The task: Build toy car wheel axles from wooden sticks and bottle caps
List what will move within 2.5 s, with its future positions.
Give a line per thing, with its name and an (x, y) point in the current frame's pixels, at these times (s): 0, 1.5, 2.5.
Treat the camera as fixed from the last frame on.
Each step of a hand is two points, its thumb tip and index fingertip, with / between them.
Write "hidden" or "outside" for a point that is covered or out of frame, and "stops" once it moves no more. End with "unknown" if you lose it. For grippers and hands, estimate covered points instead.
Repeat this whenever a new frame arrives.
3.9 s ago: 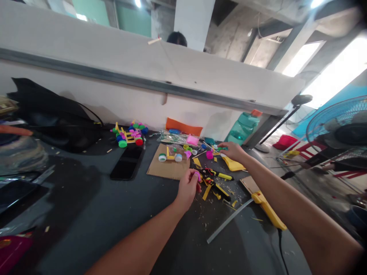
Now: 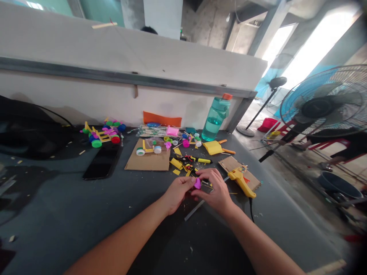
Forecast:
magenta modeling clay lump: (198, 184) (209, 171) (198, 179)
left hand: (197, 177)/(197, 188) (193, 174)/(195, 179) (194, 176)/(194, 180)
right hand: (193, 191)/(197, 178) (208, 172)/(203, 169) (198, 181)/(195, 173)

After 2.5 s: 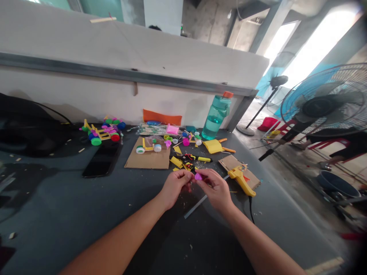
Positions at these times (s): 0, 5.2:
right hand: (198, 180)/(195, 171) (131, 247)/(135, 188)

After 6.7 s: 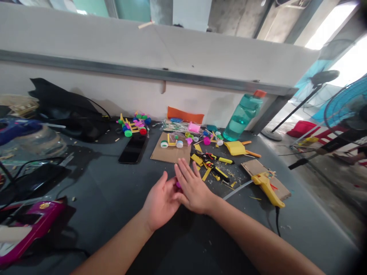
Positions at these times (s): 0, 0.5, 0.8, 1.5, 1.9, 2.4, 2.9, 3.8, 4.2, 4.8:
left hand: (171, 172)/(185, 170) (177, 175)/(182, 177) (179, 176)/(182, 180) (180, 175)/(184, 181) (179, 176)/(184, 180) (180, 177)/(183, 180) (180, 177)/(182, 176) (179, 176)/(181, 175) (181, 178)/(183, 178) (180, 177)/(184, 181)
right hand: (169, 204)/(172, 169) (178, 184)/(175, 176) (176, 185)/(176, 173) (179, 181)/(177, 177) stops

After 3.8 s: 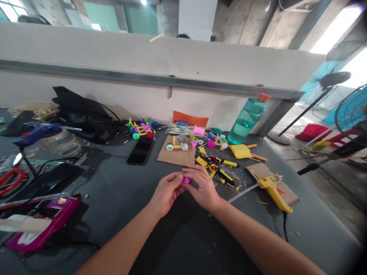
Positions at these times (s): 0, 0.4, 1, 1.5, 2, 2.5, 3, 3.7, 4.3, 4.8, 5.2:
left hand: (185, 177)/(186, 176) (187, 179)/(189, 179) (186, 177)/(189, 182) (186, 178)/(188, 182) (183, 175)/(186, 181) (185, 176)/(188, 181) (187, 177)/(188, 182) (187, 178)/(187, 181) (167, 168)/(186, 169) stops
right hand: (186, 182)/(181, 176) (186, 183)/(180, 177) (185, 184)/(182, 178) (183, 186)/(180, 177) (182, 186)/(182, 178) (184, 184)/(183, 178) (184, 184)/(182, 177) (183, 186)/(179, 173) (174, 203)/(172, 179) (168, 226)/(169, 181) (170, 219)/(171, 178)

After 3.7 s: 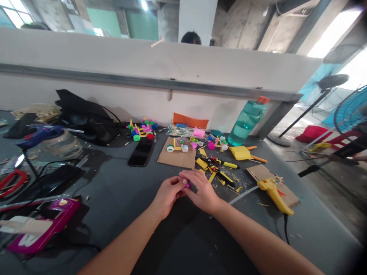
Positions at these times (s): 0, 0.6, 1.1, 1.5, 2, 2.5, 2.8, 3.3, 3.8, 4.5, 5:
left hand: (187, 180)/(187, 182) (168, 170)/(187, 171) (165, 169)/(185, 169) (166, 168)/(186, 169) (166, 169)/(184, 168) (170, 170)/(183, 169) (185, 179)/(187, 179) (188, 180)/(191, 181) (186, 179)/(189, 183) (185, 178)/(187, 183) (186, 178)/(190, 185)
right hand: (184, 187)/(180, 175) (175, 204)/(172, 181) (168, 228)/(170, 182) (170, 221)/(171, 180) (170, 221)/(171, 181) (185, 183)/(179, 175) (185, 186)/(182, 179) stops

